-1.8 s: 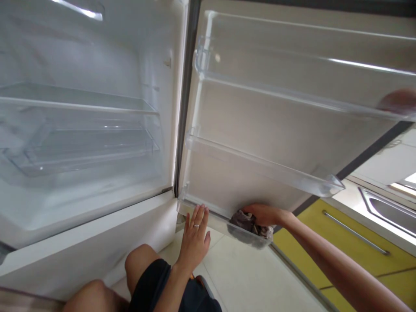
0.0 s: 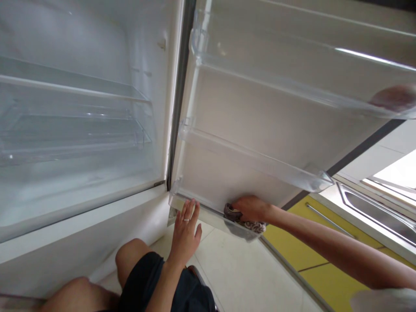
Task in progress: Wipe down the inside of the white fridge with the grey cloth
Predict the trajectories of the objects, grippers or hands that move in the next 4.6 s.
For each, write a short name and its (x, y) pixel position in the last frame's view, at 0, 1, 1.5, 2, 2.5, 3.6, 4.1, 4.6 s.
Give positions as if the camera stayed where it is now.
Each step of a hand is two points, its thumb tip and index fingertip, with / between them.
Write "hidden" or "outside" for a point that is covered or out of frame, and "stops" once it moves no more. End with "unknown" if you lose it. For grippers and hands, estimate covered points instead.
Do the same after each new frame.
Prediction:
grey patterned cloth: (243, 221) (271, 245) (230, 253) (201, 248) (160, 242) (131, 212) (157, 190) (164, 206)
white fridge door: (263, 128) (259, 125) (259, 129) (255, 136) (255, 136) (255, 136) (253, 135) (251, 134)
left hand: (195, 223)/(198, 203) (199, 223)/(201, 202) (198, 225)/(200, 203) (195, 230)/(199, 203) (173, 248)/(177, 222) (135, 216)/(122, 213) (159, 190)/(160, 189) (159, 202)/(166, 203)
right hand: (243, 217)/(237, 213) (278, 237)/(273, 225) (237, 245)/(221, 248) unknown

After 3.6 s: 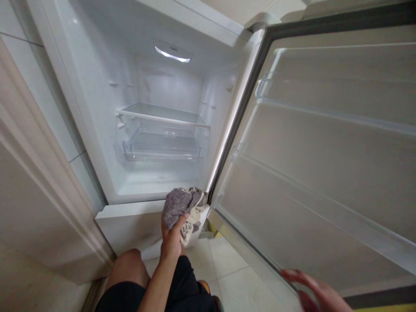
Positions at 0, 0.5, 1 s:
grey patterned cloth: (184, 211) (202, 199) (204, 215)
white fridge door: (322, 169) (318, 166) (315, 164)
left hand: (186, 215)/(178, 209) (204, 199)/(205, 198) (201, 210)/(206, 213)

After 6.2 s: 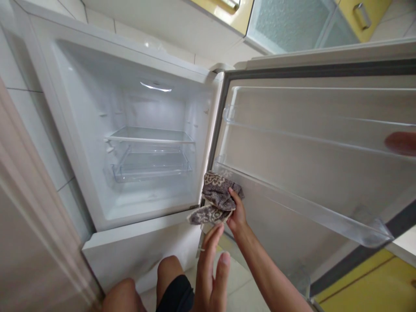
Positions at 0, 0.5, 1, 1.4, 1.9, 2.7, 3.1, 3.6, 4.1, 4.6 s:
grey patterned cloth: (217, 198) (236, 205) (313, 232) outside (300, 226) (198, 142) (238, 163) (278, 177) (324, 190) (255, 159)
white fridge door: (296, 176) (293, 177) (278, 169) (274, 169) (281, 167) (294, 176) (295, 178) (294, 171) (290, 170) (287, 169)
left hand: (223, 254)/(222, 229) (241, 257)/(248, 265) (241, 256)/(247, 243) (244, 256)/(250, 244) (242, 258)/(251, 244) (241, 268)/(250, 247) (245, 267)/(251, 247) (251, 265)/(253, 242) (249, 264)/(252, 243) (246, 261)/(250, 241)
right hand: (226, 188)/(222, 187) (252, 196)/(244, 193) unknown

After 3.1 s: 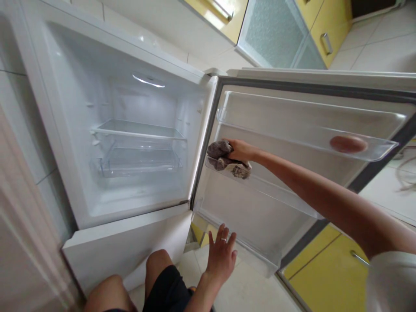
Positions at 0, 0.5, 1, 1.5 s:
grey patterned cloth: (227, 159) (259, 171) (293, 181) (242, 155)
white fridge door: (273, 173) (272, 168) (269, 167) (267, 167)
right hand: (228, 158)/(217, 150) (265, 171)/(252, 169) (293, 177)/(280, 169) (233, 150)/(226, 149)

